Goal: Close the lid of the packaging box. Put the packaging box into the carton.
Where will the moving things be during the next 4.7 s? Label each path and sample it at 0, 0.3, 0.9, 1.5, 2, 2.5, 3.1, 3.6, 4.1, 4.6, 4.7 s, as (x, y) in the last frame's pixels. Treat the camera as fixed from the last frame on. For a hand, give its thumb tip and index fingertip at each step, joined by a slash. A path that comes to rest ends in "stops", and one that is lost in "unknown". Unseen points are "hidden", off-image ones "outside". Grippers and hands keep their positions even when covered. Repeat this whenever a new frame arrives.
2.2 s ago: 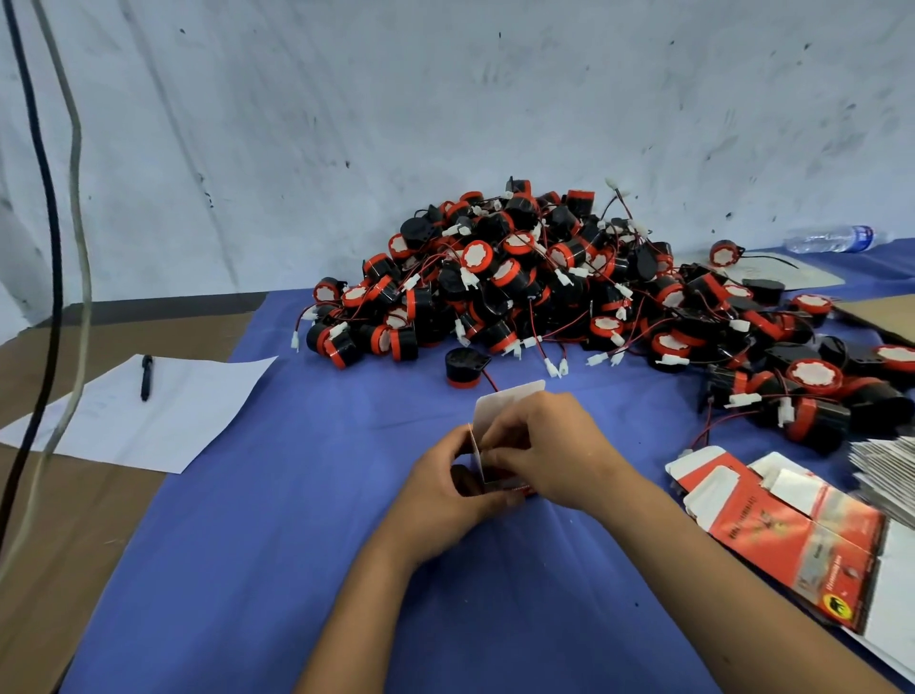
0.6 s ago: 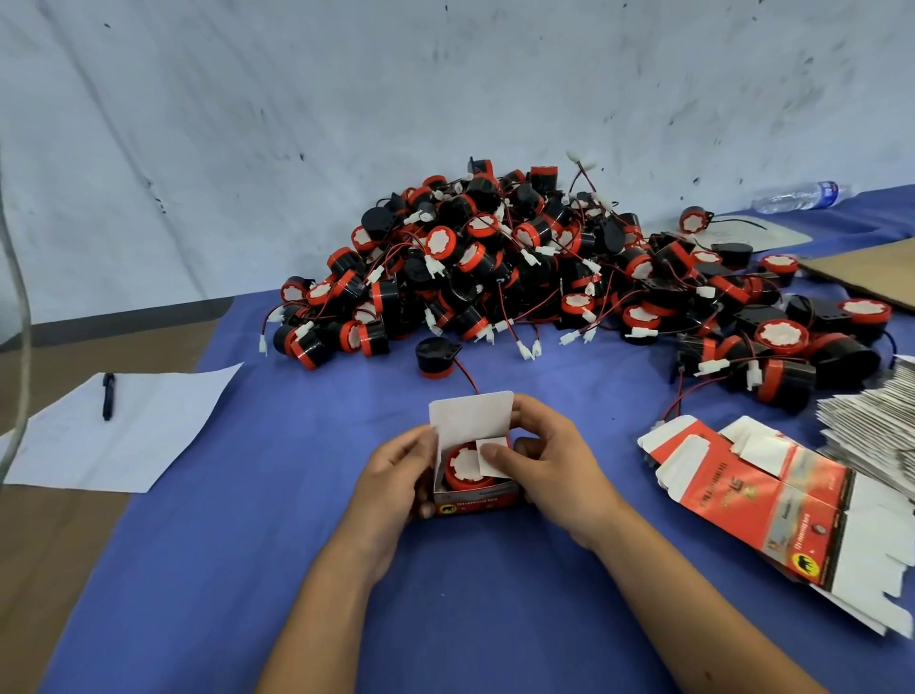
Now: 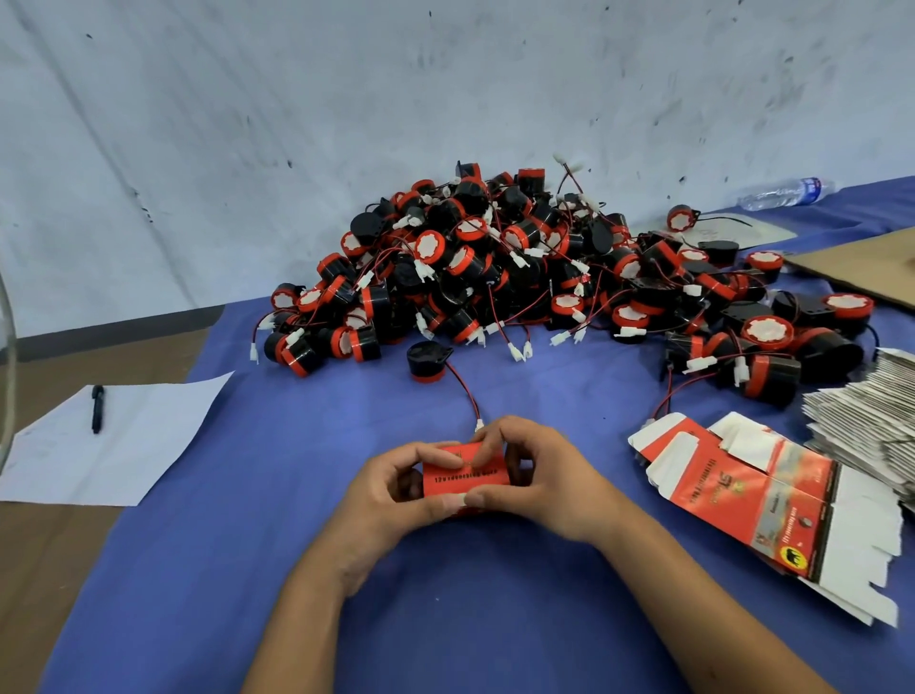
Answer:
red and white packaging box: (769, 504) (769, 504) (769, 504) (769, 504) (769, 504) (769, 504) (769, 504) (827, 510) (742, 464) (671, 432) (705, 434)
left hand: (457, 493)/(457, 470) (461, 503)/(452, 472) (456, 512)/(457, 442) (460, 503)/(462, 441) (465, 481)/(452, 474) (476, 490)/(493, 474) unknown
right hand: (464, 496)/(484, 467) (462, 492)/(455, 452) (473, 446)/(454, 435) (482, 463)/(470, 450) (495, 471)/(467, 449) (513, 492)/(494, 458) unknown

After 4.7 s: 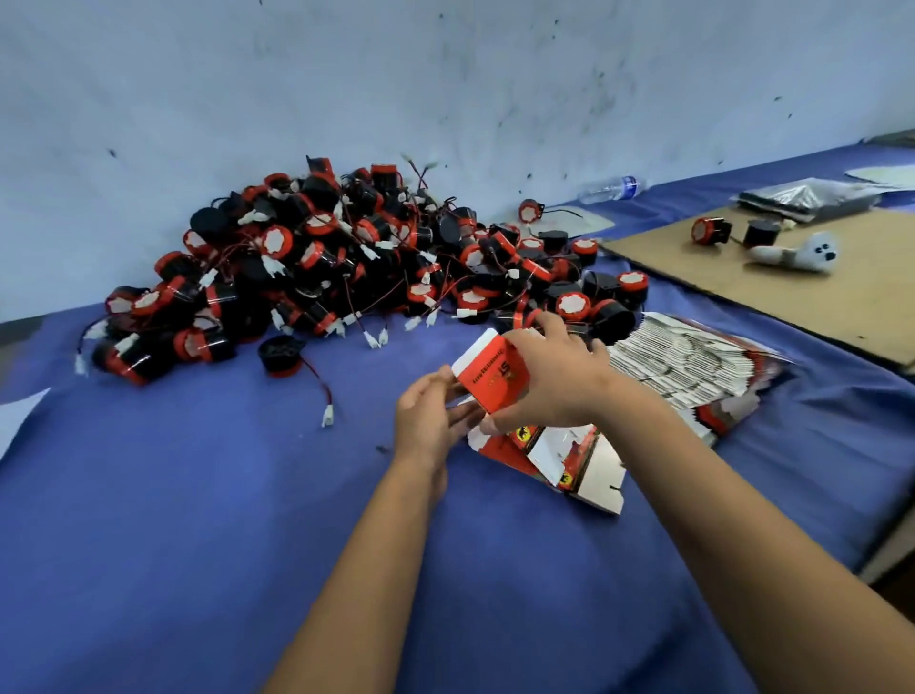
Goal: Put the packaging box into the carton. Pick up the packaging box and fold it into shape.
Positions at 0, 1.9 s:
red and white packaging box: (508, 392) (262, 480)
right hand: (480, 431)/(504, 343) (238, 445)/(267, 411)

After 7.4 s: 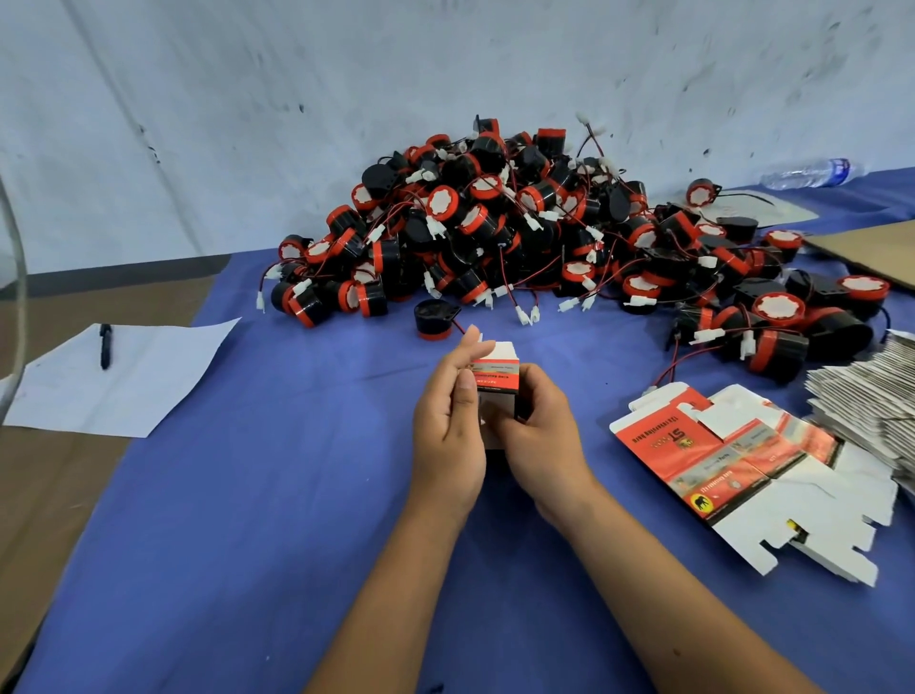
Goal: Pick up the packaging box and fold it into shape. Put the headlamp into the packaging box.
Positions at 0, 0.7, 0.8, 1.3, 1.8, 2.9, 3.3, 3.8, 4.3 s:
red and white packaging box: (495, 389) (426, 385) (399, 391) (380, 384) (438, 402) (458, 396) (464, 393) (478, 397) (480, 390)
red and black headlamp: (433, 319) (433, 319) (433, 319) (433, 319) (505, 341) (457, 396) (456, 403) (474, 404) hidden
right hand: (491, 415)/(483, 380) (429, 446)/(415, 435) (421, 395)/(413, 387) (411, 358)/(418, 315) (484, 345)/(513, 328) (448, 397)/(452, 373) (477, 391)/(495, 416) (512, 337)/(514, 338) (502, 389)/(489, 391)

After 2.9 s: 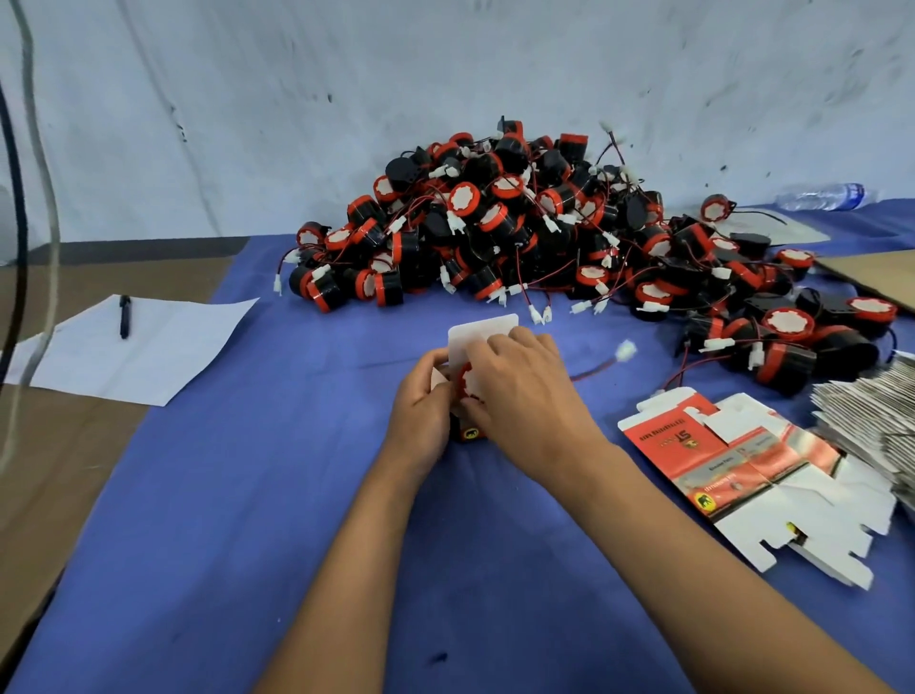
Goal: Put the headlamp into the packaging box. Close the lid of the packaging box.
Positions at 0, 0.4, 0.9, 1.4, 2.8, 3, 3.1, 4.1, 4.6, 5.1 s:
red and white packaging box: (472, 386) (478, 384) (491, 388) (494, 381) (509, 377) (512, 378) (510, 379) (499, 413) stops
left hand: (453, 388)/(473, 365) (468, 395)/(467, 357) (482, 386)/(471, 357) (493, 382)/(486, 381) (510, 424)/(500, 383) (509, 421)/(499, 383) (505, 422)/(497, 385) (468, 406)/(489, 401) (495, 430)/(484, 375) (490, 446)/(491, 379)
right hand: (464, 385)/(469, 363) (492, 382)/(509, 406) (530, 332)/(532, 333) (517, 381)/(505, 381) (512, 388)/(493, 406) (501, 403)/(505, 436) (507, 382)/(505, 403) (497, 424)/(507, 402) (497, 417)/(494, 393) (497, 414)/(491, 386)

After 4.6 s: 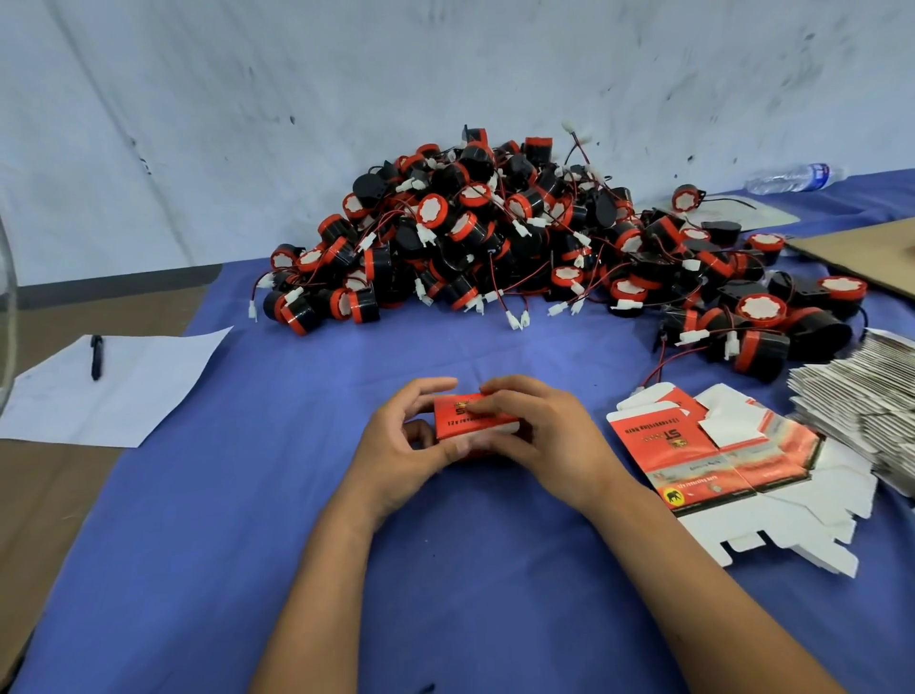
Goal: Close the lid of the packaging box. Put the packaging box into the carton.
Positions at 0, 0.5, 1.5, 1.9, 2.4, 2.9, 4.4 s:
red and white packaging box: (693, 471) (693, 471) (693, 471) (693, 471) (693, 471) (693, 471) (831, 477)
left hand: (474, 443)/(459, 389) (470, 461)/(466, 392) (464, 426)/(471, 398) (470, 439)/(477, 397) (464, 427)/(475, 415) (467, 436)/(480, 415) (783, 444)/(801, 430)
right hand: (475, 430)/(471, 406) (475, 428)/(467, 399) (505, 414)/(501, 406) (515, 408)/(509, 400) (506, 417)/(492, 406) (503, 442)/(497, 437) outside

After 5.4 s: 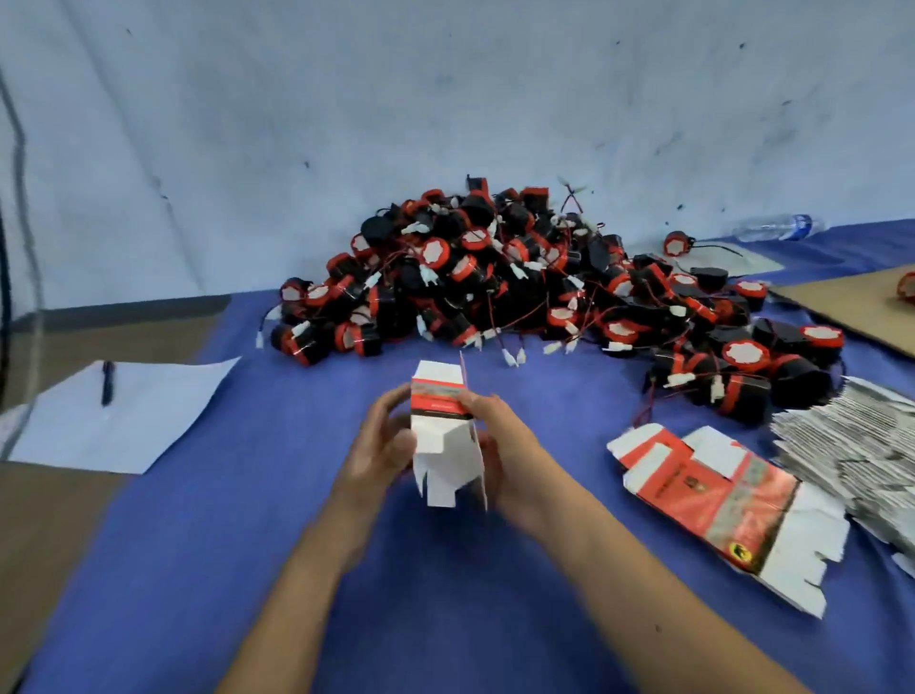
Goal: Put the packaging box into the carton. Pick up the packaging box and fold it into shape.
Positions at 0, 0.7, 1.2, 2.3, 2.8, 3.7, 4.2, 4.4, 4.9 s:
red and white packaging box: (445, 429) (454, 431) (431, 473) (453, 475) (464, 454) (480, 415) (433, 421) (435, 439) (424, 455)
left hand: (422, 426)/(421, 386) (438, 448)/(440, 408) (405, 415)/(441, 445) (411, 421)/(454, 428) (425, 463)/(426, 392) (463, 437)/(449, 392) (439, 425)/(435, 412) (425, 438)/(433, 415) (405, 428)/(428, 427)
right hand: (450, 396)/(461, 405) (458, 446)/(466, 393) (439, 456)/(421, 407) (437, 473)/(434, 392) (442, 450)/(473, 371) (463, 410)/(477, 376) (460, 415)/(460, 374) (474, 399)/(448, 380) (449, 448)/(437, 419)

